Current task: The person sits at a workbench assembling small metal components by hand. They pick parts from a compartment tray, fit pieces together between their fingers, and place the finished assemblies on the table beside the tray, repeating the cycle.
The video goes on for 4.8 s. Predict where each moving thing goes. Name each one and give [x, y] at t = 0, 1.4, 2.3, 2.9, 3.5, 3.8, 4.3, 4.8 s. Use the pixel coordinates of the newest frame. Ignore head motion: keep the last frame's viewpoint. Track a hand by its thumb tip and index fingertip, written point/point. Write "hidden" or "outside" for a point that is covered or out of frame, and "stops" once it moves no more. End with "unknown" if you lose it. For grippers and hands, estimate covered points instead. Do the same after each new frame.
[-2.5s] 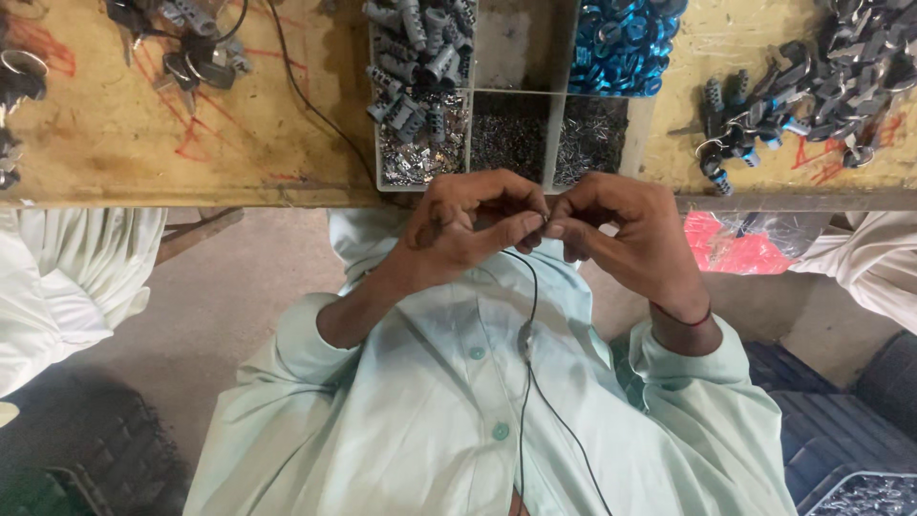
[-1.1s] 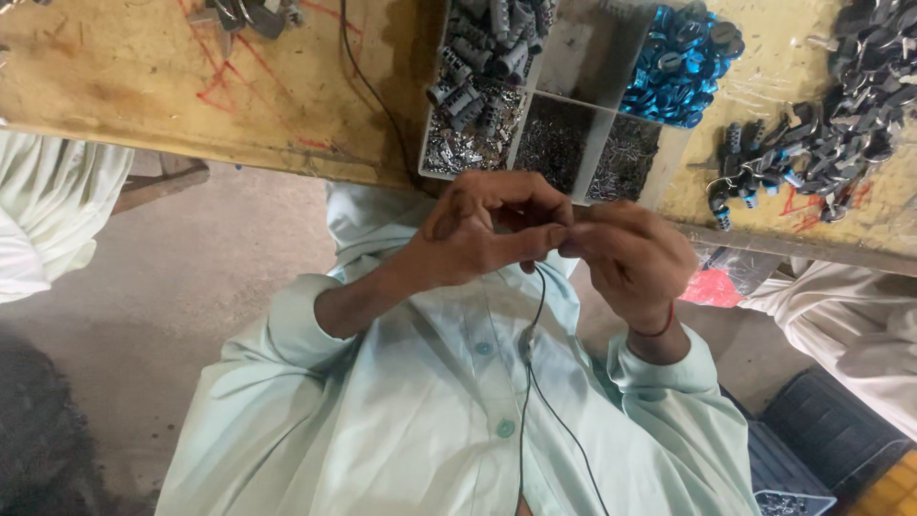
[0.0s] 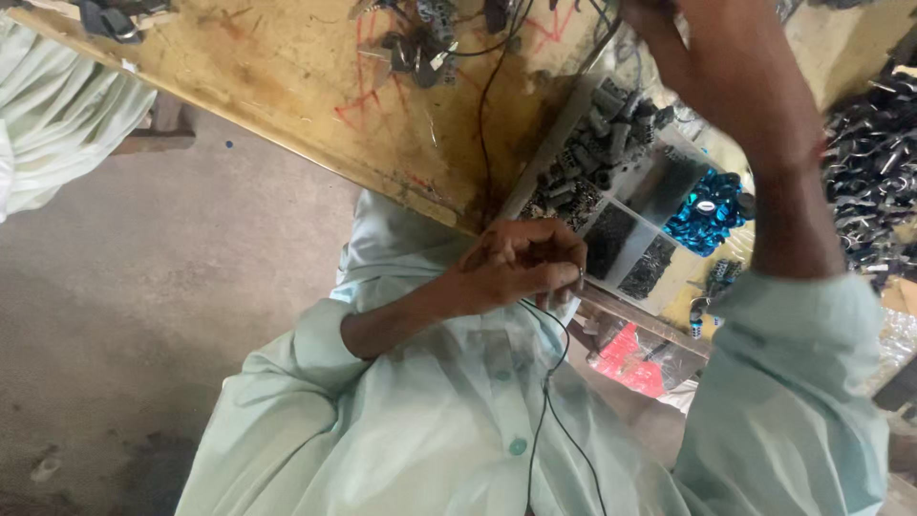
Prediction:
gray lock cylinder: hidden [588, 325] [609, 329] [598, 307] [585, 319] [590, 316] [585, 313] [577, 317]
blue metal cap: hidden hidden hidden [671, 295] [626, 312] [602, 321] [595, 318] [585, 324]
left hand: [573, 275]/[578, 272] [580, 329]/[565, 322] [597, 337]/[610, 322] [576, 316]/[594, 314] [582, 330]/[614, 308] [588, 323]/[617, 311] [584, 317]/[607, 305] [571, 327]/[593, 314]
right hand: [678, 85]/[629, 61] [606, 333]/[609, 322] [690, 219]/[697, 208] [660, 303]/[672, 296] [592, 326]/[596, 301] [629, 265]/[646, 261] [738, 292]/[755, 281] [685, 293]/[695, 287]

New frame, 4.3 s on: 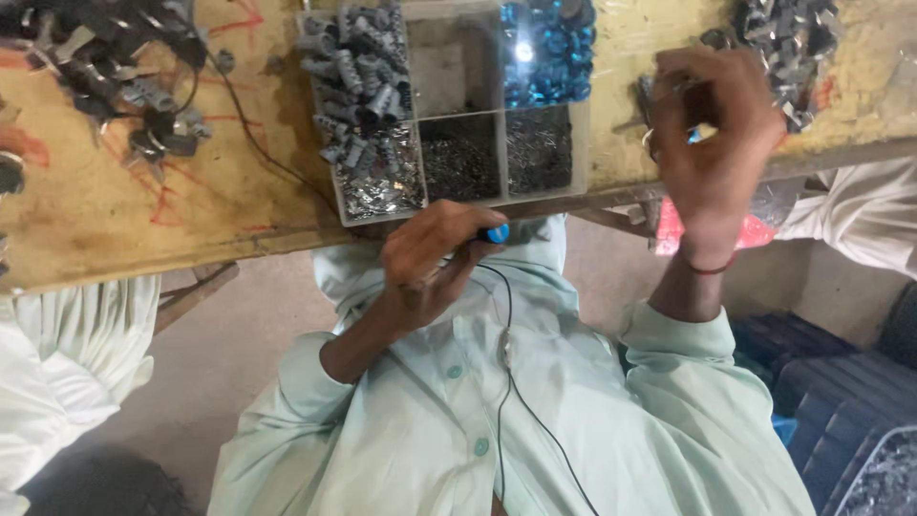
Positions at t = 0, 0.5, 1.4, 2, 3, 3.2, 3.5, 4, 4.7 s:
bunch of keys with blue-capped lock cylinders: [682, 126] [684, 99] [690, 219] [644, 220] [674, 114] stops
blue metal cap: [497, 232] [513, 239] [522, 243] hidden hidden hidden hidden hidden hidden
left hand: [495, 236]/[491, 213] [504, 250]/[509, 225] [500, 258]/[513, 241] [536, 270]/[534, 237] [398, 196]/[391, 188] [407, 196]/[396, 192] [427, 200]/[429, 193] [459, 192]/[463, 175] [471, 207]/[477, 192]
right hand: [663, 90]/[665, 64] [652, 122]/[654, 109] [577, 250]/[532, 213] [564, 269]/[528, 203] [483, 180]/[472, 156] [480, 175]/[471, 153] [470, 173]/[468, 157] [492, 171]/[495, 162] [492, 202]/[494, 187]

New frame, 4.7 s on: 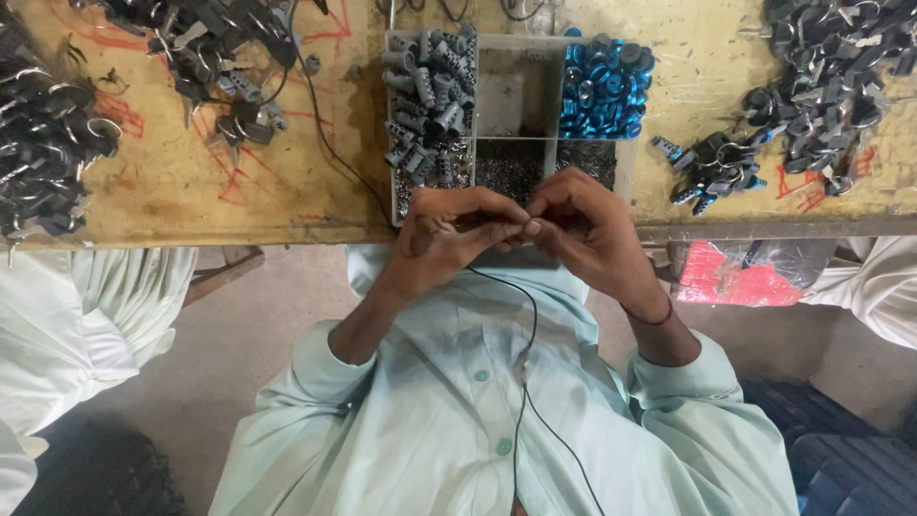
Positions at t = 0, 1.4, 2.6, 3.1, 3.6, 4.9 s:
gray lock cylinder: hidden hidden hidden [520, 208] [523, 236] [540, 232]
left hand: [513, 227]/[520, 214] [522, 233]/[523, 221] [520, 272]/[526, 266] [499, 252]/[505, 244] [511, 243]/[504, 244] [523, 262]/[531, 243]
right hand: [533, 225]/[537, 211] [607, 195]/[616, 187] [534, 238]/[541, 211] [514, 213]/[525, 183] [542, 227]/[526, 216] [568, 236]/[556, 221]

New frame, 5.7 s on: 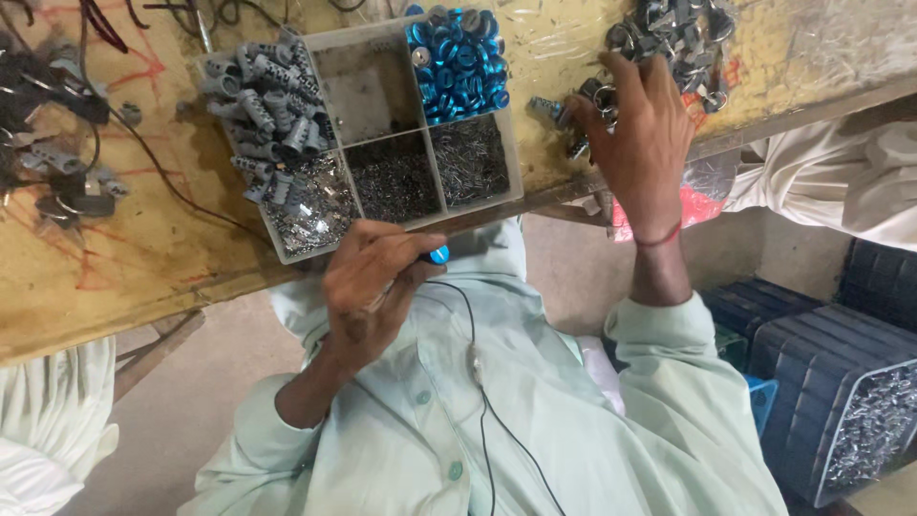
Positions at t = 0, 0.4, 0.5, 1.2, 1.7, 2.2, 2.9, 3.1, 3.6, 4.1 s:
bunch of keys with blue-capped lock cylinders: [590, 118] [617, 100] [610, 90] [591, 202] [564, 176] [645, 101] [577, 79] stops
blue metal cap: [438, 254] [456, 254] [456, 252] [477, 231] [456, 234] hidden hidden hidden hidden hidden
left hand: [442, 267]/[438, 238] [456, 265]/[454, 240] [455, 266]/[455, 241] [474, 246]/[476, 218] [439, 253]/[450, 220] [390, 226]/[384, 198] [332, 228]/[328, 206] [336, 228]/[330, 213] [332, 226]/[329, 216] [331, 224]/[330, 206]
right hand: [565, 125]/[579, 105] [665, 86]/[661, 82] [675, 75]/[675, 62] [586, 200]/[577, 188] [507, 221]/[484, 195] [632, 90]/[650, 33] [417, 178]/[414, 163] [411, 181]/[413, 170] [418, 180]/[416, 171] [421, 178]/[414, 171]

